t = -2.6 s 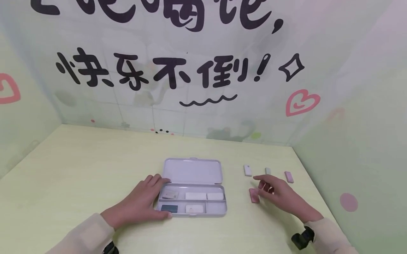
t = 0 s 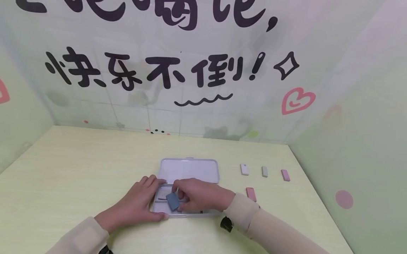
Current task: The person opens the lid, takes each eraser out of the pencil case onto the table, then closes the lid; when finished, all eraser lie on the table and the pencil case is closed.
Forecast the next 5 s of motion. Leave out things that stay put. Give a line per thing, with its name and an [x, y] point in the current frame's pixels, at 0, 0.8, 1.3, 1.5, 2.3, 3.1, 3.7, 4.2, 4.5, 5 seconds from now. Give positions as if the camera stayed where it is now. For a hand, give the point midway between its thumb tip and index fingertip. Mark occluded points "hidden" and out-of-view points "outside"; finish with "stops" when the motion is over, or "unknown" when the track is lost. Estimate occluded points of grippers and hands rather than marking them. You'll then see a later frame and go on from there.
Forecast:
blue eraser: [173, 202] [183, 188] [210, 182] [226, 182] [273, 192] [273, 196] stops
right hand: [176, 203] [186, 192] [213, 186] [230, 186] [277, 196] [278, 202] [277, 200] [256, 185] [223, 195] [192, 210]

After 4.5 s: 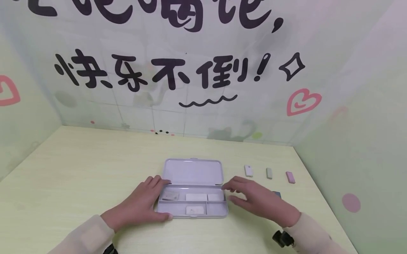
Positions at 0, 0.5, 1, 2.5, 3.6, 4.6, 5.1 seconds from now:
white eraser with small logo: [195, 210] [195, 210] [192, 211] [194, 211] [195, 207] [201, 186] [228, 184]
right hand: [227, 196] [196, 211] [195, 213] [193, 210] [195, 207] [202, 189] [230, 185]

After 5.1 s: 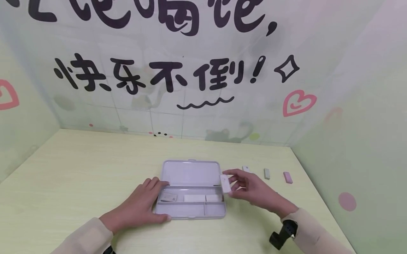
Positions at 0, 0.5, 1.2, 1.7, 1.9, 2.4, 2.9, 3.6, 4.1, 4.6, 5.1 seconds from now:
white eraser with small logo: [225, 183] [271, 188] [296, 200] stops
right hand: [227, 185] [273, 189] [301, 201] [302, 204] [302, 204] [295, 186] [229, 185] [170, 195] [167, 195] [168, 195] [172, 193]

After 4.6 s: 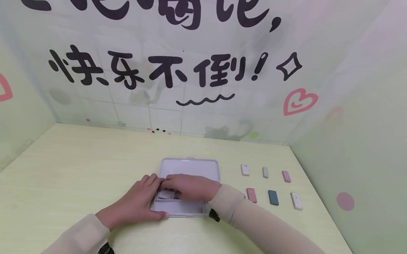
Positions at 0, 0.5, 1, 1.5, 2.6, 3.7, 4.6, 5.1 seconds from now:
grey-white printed eraser: [167, 195] [169, 192] [171, 185] [177, 174] [215, 192] [259, 228] [263, 233] [263, 237]
right hand: [166, 194] [170, 191] [173, 188] [178, 179] [219, 196] [263, 234] [266, 237] [263, 228]

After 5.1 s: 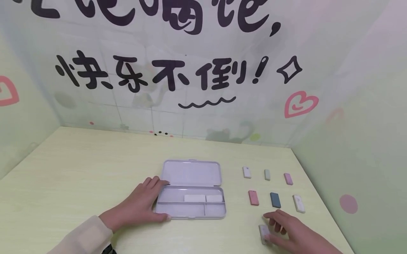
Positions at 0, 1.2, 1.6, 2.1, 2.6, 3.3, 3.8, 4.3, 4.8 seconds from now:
long white eraser: [195, 198] [195, 198] [195, 198] [194, 198] [195, 197] [195, 195] [195, 189] [197, 181] [208, 182]
right hand: [265, 230] [199, 197] [196, 197] [196, 199] [197, 197] [196, 194] [198, 190] [199, 184] [211, 185]

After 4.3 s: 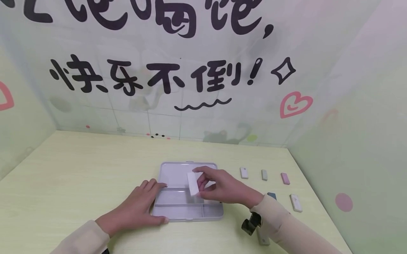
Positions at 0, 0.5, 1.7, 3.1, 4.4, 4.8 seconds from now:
long white eraser: [193, 183] [205, 184] [283, 225] [288, 232] hidden hidden
right hand: [195, 186] [208, 187] [287, 228] [291, 231] [211, 199] [210, 200]

